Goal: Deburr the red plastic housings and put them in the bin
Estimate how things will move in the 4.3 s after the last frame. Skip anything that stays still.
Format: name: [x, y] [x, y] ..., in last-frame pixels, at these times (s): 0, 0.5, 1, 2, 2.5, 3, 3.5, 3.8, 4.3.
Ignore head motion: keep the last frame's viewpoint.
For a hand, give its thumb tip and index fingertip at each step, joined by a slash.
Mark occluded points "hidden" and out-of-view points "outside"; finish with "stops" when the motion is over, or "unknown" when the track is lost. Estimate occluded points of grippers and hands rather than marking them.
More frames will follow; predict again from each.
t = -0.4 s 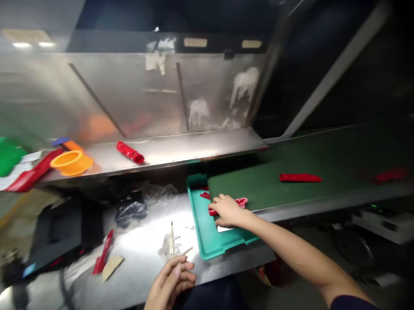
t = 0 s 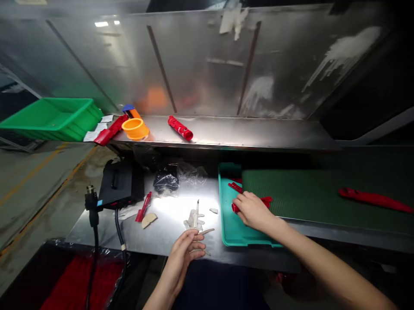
red plastic housing: [252, 204] [131, 232] [132, 232] [149, 242] [160, 249] [163, 258] [164, 264] [166, 261] hidden
white cloth: [193, 220] [185, 219] [192, 215] [174, 239] [165, 238] [166, 237] [175, 248] [177, 244] [200, 223]
left hand: [197, 229]/[200, 231] [136, 223]/[145, 222] [131, 227]/[148, 222] unknown
right hand: [237, 212]/[234, 210] [172, 227]/[173, 223] [180, 212]/[186, 210] [157, 238]/[169, 238] [159, 244]/[157, 230] [157, 229]/[163, 222] [155, 254]/[155, 229] [161, 241]/[158, 241] [187, 237]/[186, 215]

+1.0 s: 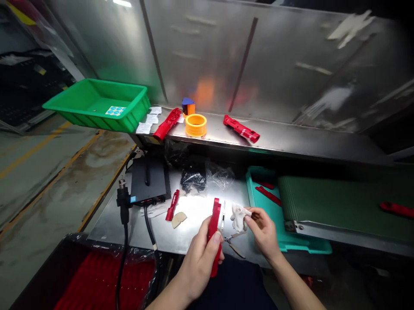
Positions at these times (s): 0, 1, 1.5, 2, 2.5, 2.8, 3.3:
red plastic housing: [214, 236] [244, 249] [262, 257] [264, 266] [267, 272] [265, 270] hidden
white cloth: [240, 218] [265, 246] [259, 245] [260, 243] [281, 257] [274, 252] [291, 230]
right hand: [246, 216]/[246, 214] [296, 249]/[300, 248] [295, 255]/[297, 240] [299, 239]/[292, 232] [324, 270]/[297, 239] [308, 254]/[289, 252] [337, 250]/[321, 225]

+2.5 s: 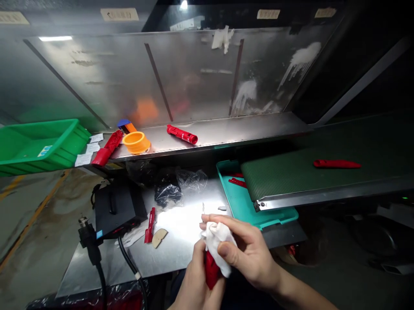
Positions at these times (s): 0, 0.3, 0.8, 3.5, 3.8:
red plastic housing: [212, 262] [212, 260] hidden [256, 284] [247, 297]
white cloth: [219, 243] [217, 240] [231, 215] [269, 245] [249, 267]
right hand: [220, 243]/[207, 224] [216, 233]/[209, 237] [238, 221]/[229, 205] [265, 228]/[254, 241] [238, 271]/[230, 285]

